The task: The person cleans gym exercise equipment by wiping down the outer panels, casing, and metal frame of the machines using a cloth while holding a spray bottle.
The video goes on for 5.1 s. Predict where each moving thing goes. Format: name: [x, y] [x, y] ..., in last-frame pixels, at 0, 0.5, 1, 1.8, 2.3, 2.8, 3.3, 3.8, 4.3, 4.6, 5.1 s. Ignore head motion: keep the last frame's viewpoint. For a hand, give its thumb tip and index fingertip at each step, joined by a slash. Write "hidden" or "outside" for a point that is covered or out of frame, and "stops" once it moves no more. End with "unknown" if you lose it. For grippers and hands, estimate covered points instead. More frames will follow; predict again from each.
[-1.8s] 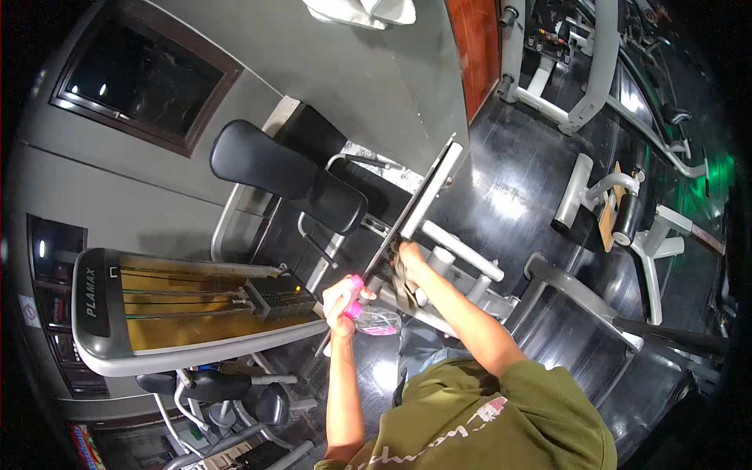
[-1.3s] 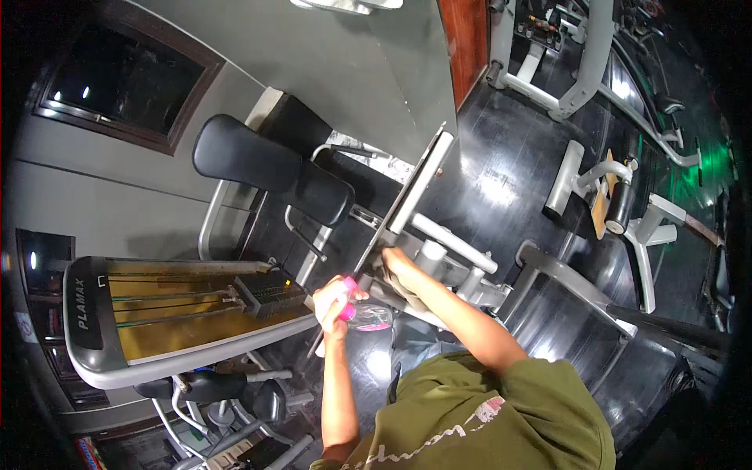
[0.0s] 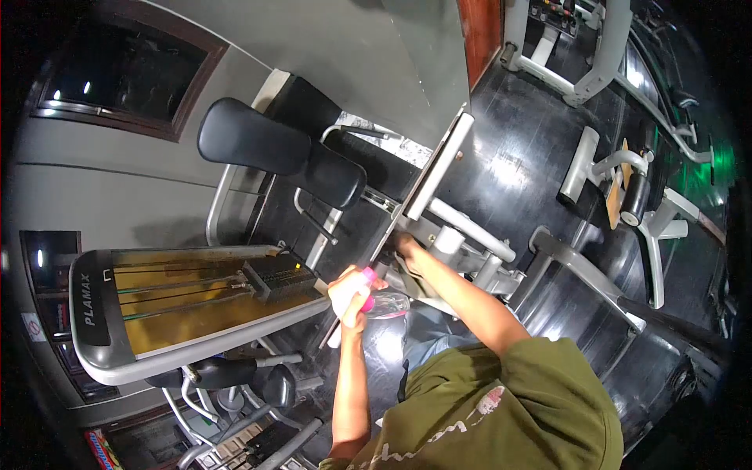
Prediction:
clear spray bottle with pink nozzle: [383, 303] [383, 304] [385, 330] [400, 338] [419, 323] [410, 319] [411, 319] [409, 317] [409, 316] [411, 316] [434, 298]
beige cleaning cloth: [411, 270] [427, 266] [402, 268] [424, 280] [474, 254] [426, 255] [429, 242] [452, 264] [447, 279] [447, 279] [493, 271]
left hand: [367, 288]/[376, 278] [366, 288]/[377, 276] [374, 322]/[381, 308] [394, 307]/[401, 308] [423, 275]/[422, 287] [408, 286]/[415, 286] [404, 288]/[414, 291] [403, 290]/[413, 293] [401, 291]/[412, 293] [403, 290]/[413, 293] [436, 239]/[439, 249]
right hand: [389, 229]/[380, 233] [408, 229]/[401, 238] [393, 265]/[401, 252] [418, 284]/[421, 271] [469, 256]/[473, 237] [423, 261]/[426, 246] [425, 255]/[427, 237] [447, 267]/[443, 253] [447, 270]/[460, 257] [452, 264]/[464, 259] [497, 242]/[501, 238]

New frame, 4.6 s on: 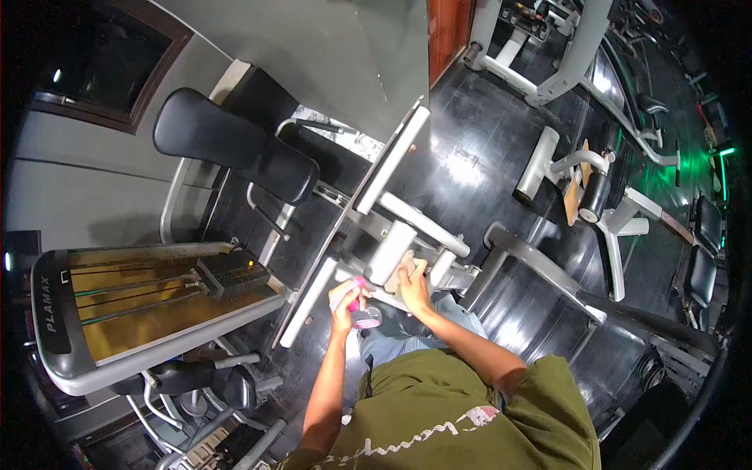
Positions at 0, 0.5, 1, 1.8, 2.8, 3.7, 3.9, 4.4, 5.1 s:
clear spray bottle with pink nozzle: [363, 313] [386, 294] [388, 296] [383, 294] [386, 294] [386, 300] [386, 301] [393, 296] [395, 293]
beige cleaning cloth: [399, 275] [446, 266] [401, 206] [406, 193] [436, 194] [428, 240] [450, 255] [436, 224] [467, 249]
left hand: [354, 286]/[365, 289] [387, 233]/[390, 244] [382, 236]/[393, 243] [379, 239]/[392, 242] [377, 248]/[392, 240] [379, 256]/[394, 245] [381, 257]/[395, 249] [395, 246]/[406, 245] [398, 242]/[408, 244]
right hand: [404, 259]/[417, 254] [450, 237]/[455, 233] [402, 210]/[404, 191] [396, 188]/[401, 189] [396, 216]/[387, 212] [436, 241]/[424, 235] [453, 254]/[445, 247] [431, 211]/[431, 207] [462, 246]/[465, 234]

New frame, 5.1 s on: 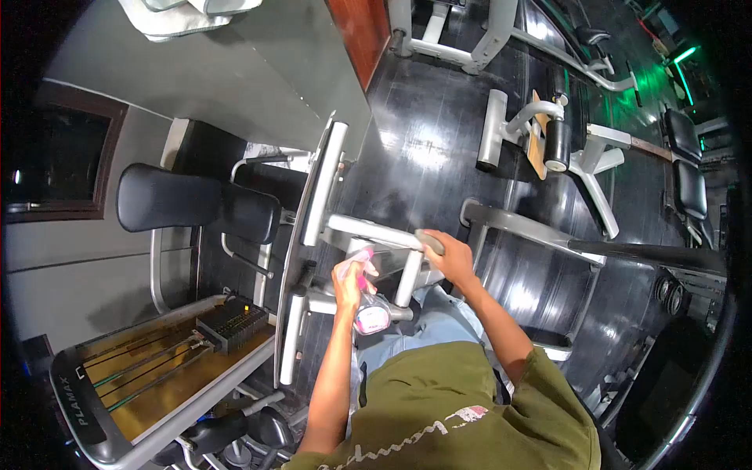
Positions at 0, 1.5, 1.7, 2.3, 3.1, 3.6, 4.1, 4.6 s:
clear spray bottle with pink nozzle: [370, 308] [384, 338] [389, 339] [367, 365] [355, 395] [358, 400] [354, 405] [352, 408]
beige cleaning cloth: [430, 244] [448, 268] [425, 268] [435, 251] [406, 299] [389, 309] [386, 319] [365, 317]
left hand: [358, 259]/[370, 257] [388, 282]/[393, 295] [388, 286]/[394, 297] [365, 327]/[376, 318] [348, 366]/[358, 353] [349, 373]/[360, 360] [342, 377]/[353, 366] [338, 382]/[350, 372]
right hand: [423, 244]/[424, 230] [445, 256]/[440, 253] [424, 272]/[421, 254] [400, 263]/[401, 250] [404, 304]/[401, 289] [372, 295]/[383, 292] [387, 321]/[379, 308] [372, 320]/[356, 315]

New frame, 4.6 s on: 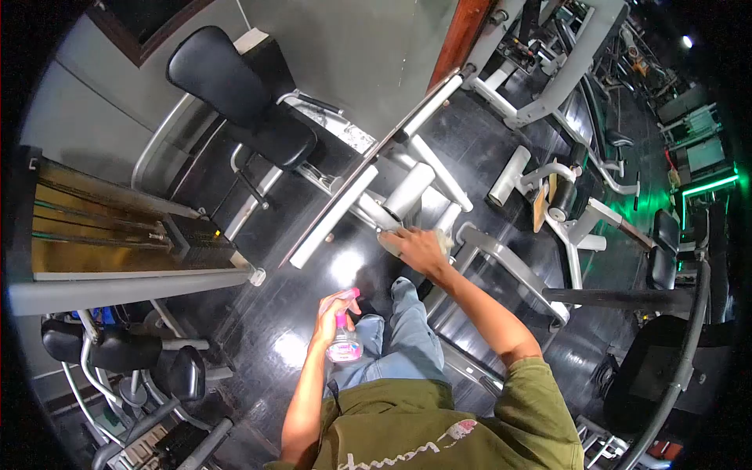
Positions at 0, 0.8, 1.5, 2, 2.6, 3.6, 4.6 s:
clear spray bottle with pink nozzle: [343, 340] [334, 350] [327, 349] [332, 350] [343, 342] [413, 274] [456, 268]
beige cleaning cloth: [396, 242] [414, 258] [372, 225] [390, 245] [436, 280] [451, 238] [451, 252]
left hand: [345, 299]/[355, 297] [321, 311]/[337, 307] [313, 312]/[327, 314] [319, 313]/[331, 311] [343, 301]/[354, 304] [430, 241]/[430, 246] [461, 261]/[458, 265]
right hand: [401, 247]/[387, 236] [408, 264]/[407, 260] [365, 227]/[358, 216] [394, 253]/[389, 242] [432, 283]/[431, 268] [452, 232]/[457, 228] [454, 248]/[456, 249]

